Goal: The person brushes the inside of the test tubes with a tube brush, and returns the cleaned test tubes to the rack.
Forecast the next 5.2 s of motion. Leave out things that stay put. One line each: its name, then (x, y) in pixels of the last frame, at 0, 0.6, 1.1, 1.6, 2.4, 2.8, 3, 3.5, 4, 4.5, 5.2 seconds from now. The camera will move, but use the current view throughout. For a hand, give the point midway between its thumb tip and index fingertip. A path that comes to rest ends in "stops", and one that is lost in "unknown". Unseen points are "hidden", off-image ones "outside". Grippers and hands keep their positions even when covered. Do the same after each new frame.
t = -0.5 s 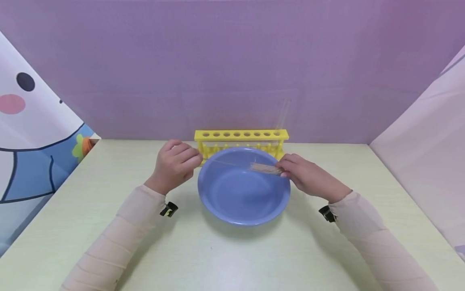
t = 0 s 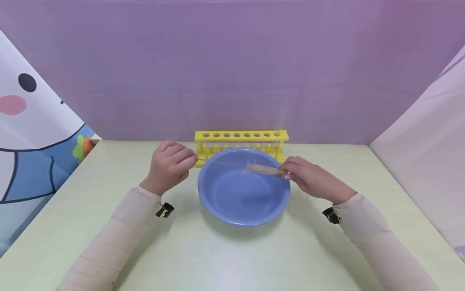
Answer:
wire-handled tube brush: (236, 165) (231, 165) (225, 164) (211, 157) (214, 160) (214, 160) (215, 161) (217, 162) (222, 163) (225, 162) (228, 163)
clear glass test tube: (277, 171) (280, 173) (283, 175) (292, 173) (285, 173) (285, 172) (285, 173) (284, 172) (282, 172) stops
left hand: (186, 156) (183, 154) (178, 153) (158, 151) (162, 151) (163, 151) (164, 152) (167, 153) (173, 154) (179, 156) (185, 160)
right hand: (282, 177) (285, 179) (288, 180) (296, 179) (289, 177) (289, 177) stops

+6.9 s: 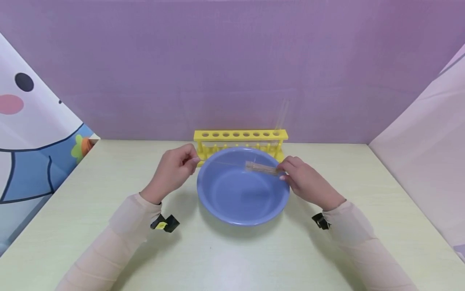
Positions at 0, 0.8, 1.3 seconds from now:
wire-handled tube brush: (236, 164) (240, 164) (245, 165)
left hand: (195, 162) (199, 161) (205, 162)

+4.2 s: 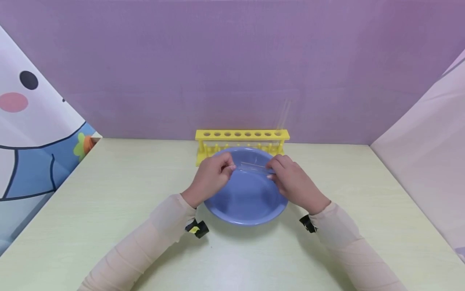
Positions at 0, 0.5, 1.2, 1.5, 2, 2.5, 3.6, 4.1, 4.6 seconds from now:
left hand: (232, 170) (233, 171) (231, 171) (226, 170) (223, 170) (222, 170) (218, 170) (221, 170) (226, 170)
right hand: (266, 173) (267, 173) (268, 173) (269, 173) (269, 175) (269, 178) stops

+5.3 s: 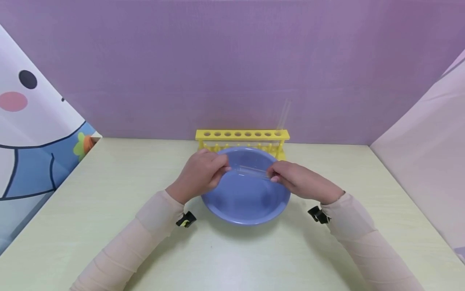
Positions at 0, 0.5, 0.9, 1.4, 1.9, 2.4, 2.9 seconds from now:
left hand: (225, 170) (215, 169) (211, 169) (224, 170) stops

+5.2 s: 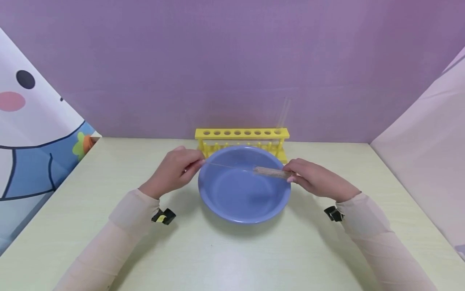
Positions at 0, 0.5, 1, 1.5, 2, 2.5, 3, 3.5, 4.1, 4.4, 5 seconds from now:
wire-handled tube brush: hidden (239, 168) (234, 168) (232, 168) (230, 167) (217, 163) (211, 156) (215, 156) stops
clear glass test tube: hidden (286, 175) (289, 176) (291, 177) (293, 176) (298, 174) (295, 174) (289, 173) (289, 173) (287, 173) (285, 172)

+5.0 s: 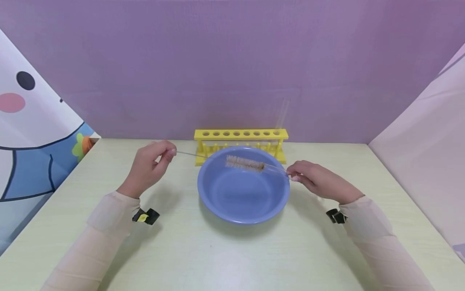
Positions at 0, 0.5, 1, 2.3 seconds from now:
wire-handled tube brush: (217, 158) (220, 160) (226, 164) (236, 168)
left hand: (171, 154) (176, 156) (185, 161) (194, 162)

